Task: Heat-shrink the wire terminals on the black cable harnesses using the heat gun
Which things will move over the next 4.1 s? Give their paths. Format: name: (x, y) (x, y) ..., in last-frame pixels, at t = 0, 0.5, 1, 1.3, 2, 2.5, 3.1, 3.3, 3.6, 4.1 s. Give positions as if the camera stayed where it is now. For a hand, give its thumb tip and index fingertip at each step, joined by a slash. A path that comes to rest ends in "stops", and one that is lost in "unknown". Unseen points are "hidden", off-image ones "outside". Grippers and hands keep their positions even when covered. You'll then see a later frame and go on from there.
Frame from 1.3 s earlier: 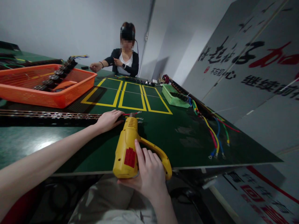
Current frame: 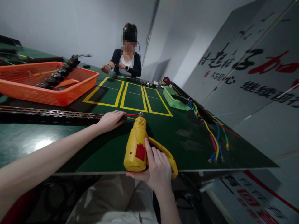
yellow heat gun: (137, 146) (122, 153) (135, 146) (144, 142) (153, 141) stops
black cable harness with red, yellow and blue wires: (61, 116) (60, 116) (58, 116) (59, 115) (55, 110) (54, 110) (154, 106) (193, 102) (215, 86) (216, 73)
left hand: (125, 120)/(126, 115) (123, 121)/(125, 116) (123, 121)/(126, 115) (124, 121)/(127, 114) (117, 114)/(113, 109) (121, 114)/(117, 107) (131, 139)/(137, 138) (131, 138)/(138, 137) (128, 138)/(135, 137) (126, 138)/(132, 139)
right hand: (129, 170)/(147, 138) (116, 175)/(132, 143) (128, 168)/(146, 137) (135, 166)/(155, 135) (150, 152)/(162, 134) (120, 121)/(114, 97) (232, 109)/(229, 102) (293, 113)/(289, 92) (293, 76)/outside (267, 69)/outside

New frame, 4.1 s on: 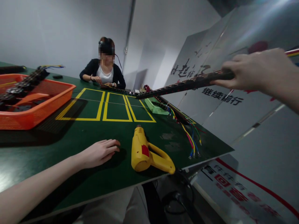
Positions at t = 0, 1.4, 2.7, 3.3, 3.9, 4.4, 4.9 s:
yellow heat gun: (141, 151) (141, 151) (142, 150) (141, 151) (141, 150) (151, 157) (147, 159)
black cable harness with red, yellow and blue wires: (182, 86) (168, 108) stops
black cable harness with yellow and blue wires: (20, 91) (20, 91) hidden (18, 82) (56, 111) (68, 135) (66, 136)
right hand: (210, 85)/(225, 69) (154, 133)/(158, 123) (146, 166)/(152, 146) (145, 166)/(151, 148) (146, 164)/(150, 148) (164, 157)/(161, 152) (162, 159)/(159, 161)

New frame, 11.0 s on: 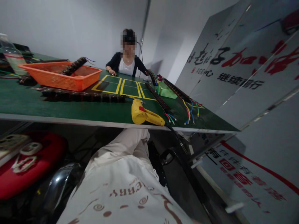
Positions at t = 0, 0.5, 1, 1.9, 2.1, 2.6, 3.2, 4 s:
yellow heat gun: (139, 113) (139, 113) (139, 113) (131, 116) (130, 116) (144, 118) (148, 123) (143, 121)
black cable harness with yellow and blue wires: (82, 96) (82, 96) (82, 96) (75, 99) (74, 99) (72, 100) (87, 99) (84, 99)

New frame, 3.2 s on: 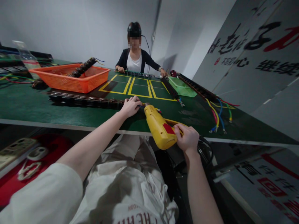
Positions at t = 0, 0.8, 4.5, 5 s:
yellow heat gun: (159, 128) (154, 125) (168, 109) (168, 109)
black cable harness with yellow and blue wires: (91, 101) (89, 101) (85, 108) (85, 108)

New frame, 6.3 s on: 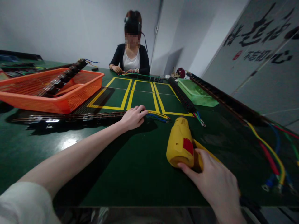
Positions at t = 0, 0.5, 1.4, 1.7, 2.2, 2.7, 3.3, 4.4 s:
yellow heat gun: (181, 144) (153, 153) (174, 158) (168, 158) (149, 154) (176, 160) (154, 152) (172, 159)
right hand: (179, 162)/(194, 153) (148, 182)/(167, 156) (198, 163)/(199, 171) (193, 164)/(193, 172) (173, 159)/(176, 169) (202, 164)/(200, 171) (157, 186)/(166, 149) (163, 193)/(184, 151)

